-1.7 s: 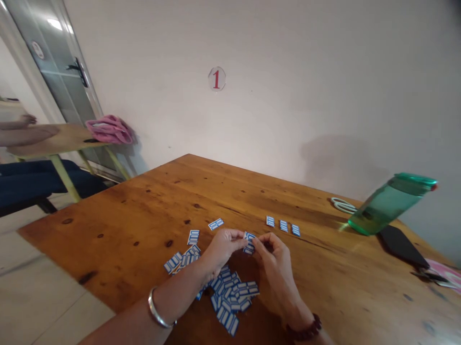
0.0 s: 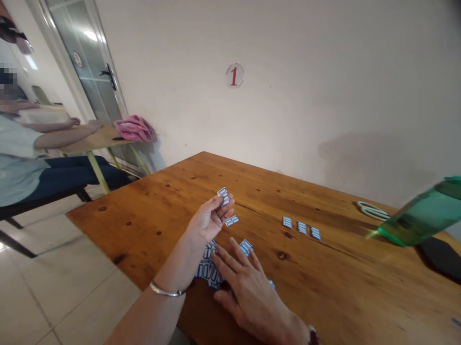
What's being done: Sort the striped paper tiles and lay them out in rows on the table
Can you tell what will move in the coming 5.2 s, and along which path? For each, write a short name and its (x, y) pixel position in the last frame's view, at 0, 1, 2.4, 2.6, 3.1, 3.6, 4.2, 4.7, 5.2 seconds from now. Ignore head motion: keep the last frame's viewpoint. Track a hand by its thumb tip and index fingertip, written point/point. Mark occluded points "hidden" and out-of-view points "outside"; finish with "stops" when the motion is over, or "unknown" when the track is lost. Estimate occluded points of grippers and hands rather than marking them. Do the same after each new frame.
small stack of blue striped paper tiles: (223, 196) (207, 191) (277, 248) (286, 247) (281, 235) (278, 236) (283, 244) stops
left hand: (222, 199)/(224, 195) (207, 195)/(205, 188) (282, 248)/(275, 245) (293, 251)/(285, 251) (283, 243)/(279, 244) (280, 236)/(277, 227) (283, 242)/(282, 249) (287, 240)/(280, 244) (289, 241)/(286, 249)
right hand: (219, 292)/(210, 257) (224, 256)/(218, 253) (281, 237)/(281, 243) (285, 237)/(282, 236) (283, 240)/(284, 244) (292, 236)/(291, 244) (289, 238)/(289, 245) (292, 237)/(289, 244) (288, 238)/(287, 245)

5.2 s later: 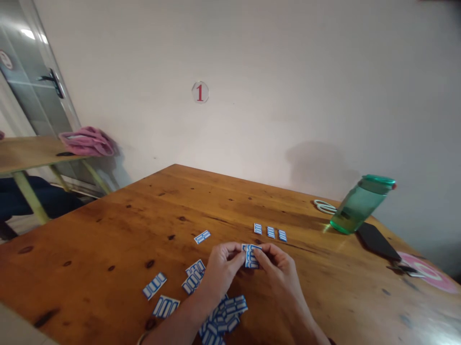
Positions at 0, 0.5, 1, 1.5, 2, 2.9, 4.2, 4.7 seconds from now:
small stack of blue striped paper tiles: (250, 256) (250, 256) (248, 257) (250, 258) (194, 223) (102, 293) (249, 250) (254, 254)
blue striped paper tile: (154, 286) (154, 286) (154, 286) (154, 286) hidden hidden (262, 251) (256, 254)
left hand: (254, 252)/(253, 261) (250, 253)/(253, 262) (255, 254)/(255, 259) (252, 257)/(256, 263) (198, 224)/(198, 224) (105, 309)/(98, 295) (254, 247)/(255, 253) (256, 253)/(259, 259)
right hand: (253, 248)/(254, 255) (254, 249)/(255, 256) (251, 250)/(252, 257) (249, 254)/(250, 259) (231, 255)/(228, 258) (149, 285)/(148, 285) (263, 246)/(260, 253) (259, 249)/(262, 256)

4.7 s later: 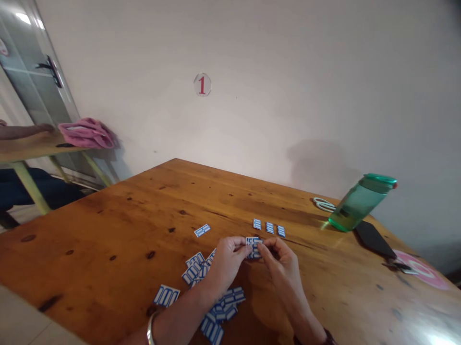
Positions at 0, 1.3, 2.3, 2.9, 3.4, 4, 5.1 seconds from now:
small stack of blue striped paper tiles: (253, 248) (259, 250) (256, 250) (247, 257) (249, 258) (247, 260) (250, 257)
left hand: (255, 247)/(258, 253) (262, 246)/(257, 256) (255, 248)/(251, 256) (236, 250)/(240, 232) (238, 276)/(244, 244) (240, 260)/(245, 262) (240, 281)/(244, 249)
right hand: (258, 243)/(261, 250) (264, 245)/(261, 255) (256, 245)/(257, 251) (253, 258)/(252, 267) (256, 260)/(251, 266) (254, 263)/(244, 263) (255, 258)/(251, 265)

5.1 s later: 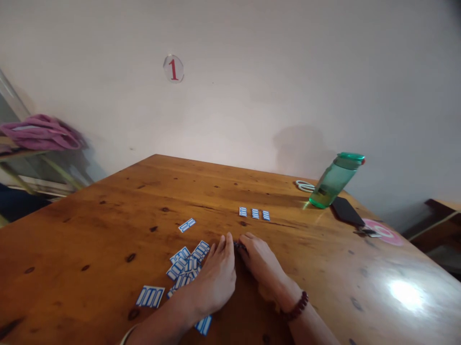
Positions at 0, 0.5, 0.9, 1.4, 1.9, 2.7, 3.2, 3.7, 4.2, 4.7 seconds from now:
small stack of blue striped paper tiles: (236, 244) (237, 245) (240, 232) (236, 236) (234, 244) (234, 240) (243, 224) (237, 221) stops
left hand: (227, 269)/(230, 238) (228, 269)/(229, 236) (233, 240)/(233, 230) (234, 237)/(232, 238) (229, 239)/(232, 241) (231, 240)/(230, 241) (212, 218)/(214, 216) (210, 218)/(214, 217) (170, 201)/(173, 199) (169, 299)/(179, 277)
right hand: (241, 245)/(238, 252) (241, 246)/(239, 252) (236, 236)/(236, 242) (232, 239)/(232, 245) (234, 238)/(236, 243) (235, 237)/(238, 243) (245, 214)/(245, 213) (239, 214)/(243, 211) (238, 219)/(242, 217) (239, 223)/(238, 228)

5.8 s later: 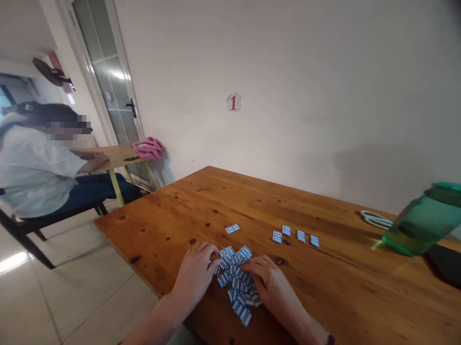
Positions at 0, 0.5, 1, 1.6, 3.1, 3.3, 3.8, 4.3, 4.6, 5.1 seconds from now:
small stack of blue striped paper tiles: (226, 254) (226, 254) (228, 257) (234, 233) (247, 232) (248, 231) (259, 243) (262, 245) (262, 245) (269, 248)
blue striped paper tile: hidden hidden hidden hidden (247, 276) (256, 274) (276, 249) (275, 249) stops
left hand: (219, 258)/(220, 259) (224, 260)/(228, 255) (223, 260)/(229, 254) (240, 235)/(241, 234) (248, 231)/(247, 227) (251, 233)/(249, 228) (266, 241)/(263, 241) (265, 244)/(266, 244) (264, 245)/(267, 245) (271, 249)/(272, 251)
right hand: (252, 271)/(238, 272) (256, 266)/(244, 266) (258, 264)/(248, 265) (245, 278)/(246, 274) (249, 280)/(239, 275) (247, 271)/(246, 277) (273, 244)/(264, 245) (273, 245)/(271, 250) (271, 246)/(273, 255) (272, 248)/(276, 255)

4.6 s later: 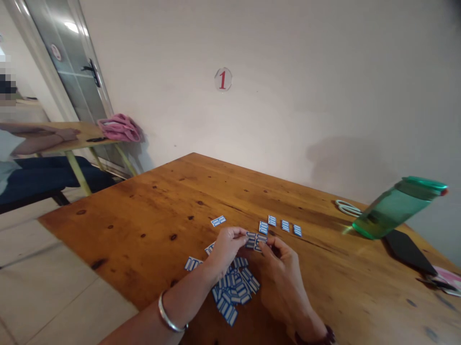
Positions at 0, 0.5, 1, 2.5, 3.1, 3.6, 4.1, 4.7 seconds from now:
small stack of blue striped paper tiles: (251, 241) (257, 244) (258, 245) (225, 211) (172, 252) (171, 256) (199, 270) (244, 263)
blue striped paper tile: hidden hidden hidden hidden (194, 266) (192, 264) (233, 258) (255, 260)
left hand: (252, 239)/(254, 240) (258, 243)/(259, 245) (262, 245)/(261, 248) (226, 213)/(224, 211) (173, 255)/(172, 251) (172, 259)/(173, 254) (199, 270)/(202, 271) (244, 267)/(248, 272)
right hand: (259, 241)/(260, 249) (260, 242)/(263, 249) (258, 242)/(262, 249) (250, 249)/(246, 242) (205, 264)/(204, 265) (201, 264)/(198, 259) (229, 260)/(226, 256) (250, 259)/(253, 262)

